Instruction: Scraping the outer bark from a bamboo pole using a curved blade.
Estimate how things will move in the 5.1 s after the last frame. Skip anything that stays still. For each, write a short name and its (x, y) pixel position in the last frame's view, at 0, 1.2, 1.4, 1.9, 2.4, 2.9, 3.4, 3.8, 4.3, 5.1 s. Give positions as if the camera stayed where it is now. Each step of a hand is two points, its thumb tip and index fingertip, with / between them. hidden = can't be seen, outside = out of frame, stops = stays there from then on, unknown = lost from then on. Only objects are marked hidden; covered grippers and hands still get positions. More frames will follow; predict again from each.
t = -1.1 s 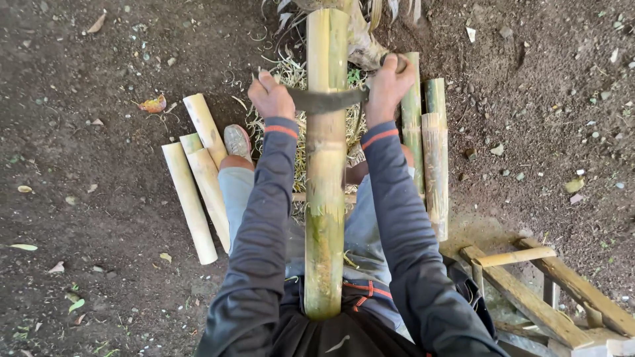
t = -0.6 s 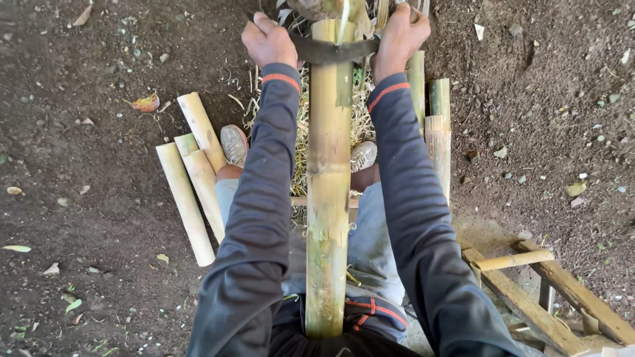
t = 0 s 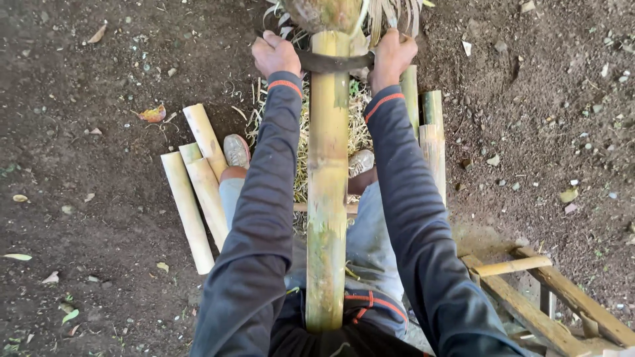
curved metal blade: (330, 63) (325, 89) (328, 76) (329, 65) (324, 72) (327, 58) (320, 140) (322, 108) (329, 59) (321, 120)
left hand: (266, 28)/(275, 41) (261, 51)/(274, 63) (264, 37)/(274, 49) (266, 31)/(276, 41) (266, 51)/(278, 59) (263, 37)/(269, 46) (256, 107)/(266, 115) (257, 71)/(268, 81) (261, 16)/(265, 23) (259, 78)/(268, 88)
right hand: (395, 30)/(396, 34) (391, 50)/(389, 52) (393, 38)/(390, 39) (391, 12)/(386, 28) (398, 14)/(406, 13) (393, 1)/(402, 7) (377, 95)/(377, 92) (383, 64)/(379, 64) (384, 19)/(378, 25) (381, 83)/(381, 80)

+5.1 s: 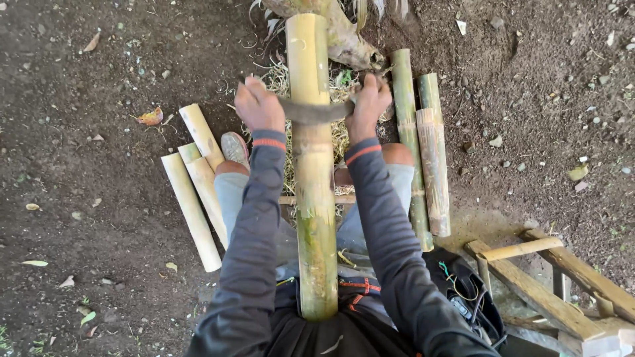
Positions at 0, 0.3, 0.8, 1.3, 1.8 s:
curved metal blade: (314, 114) (311, 116) (311, 78) (315, 54) (310, 98)
left hand: (251, 78)/(261, 87) (248, 82)/(258, 94) (245, 40)/(256, 53) (249, 19)/(256, 23) (290, 130)/(286, 124)
right hand: (370, 75)/(370, 73) (366, 74)/(363, 74) (361, 39)/(355, 43) (363, 12)/(357, 22) (372, 65)/(369, 67)

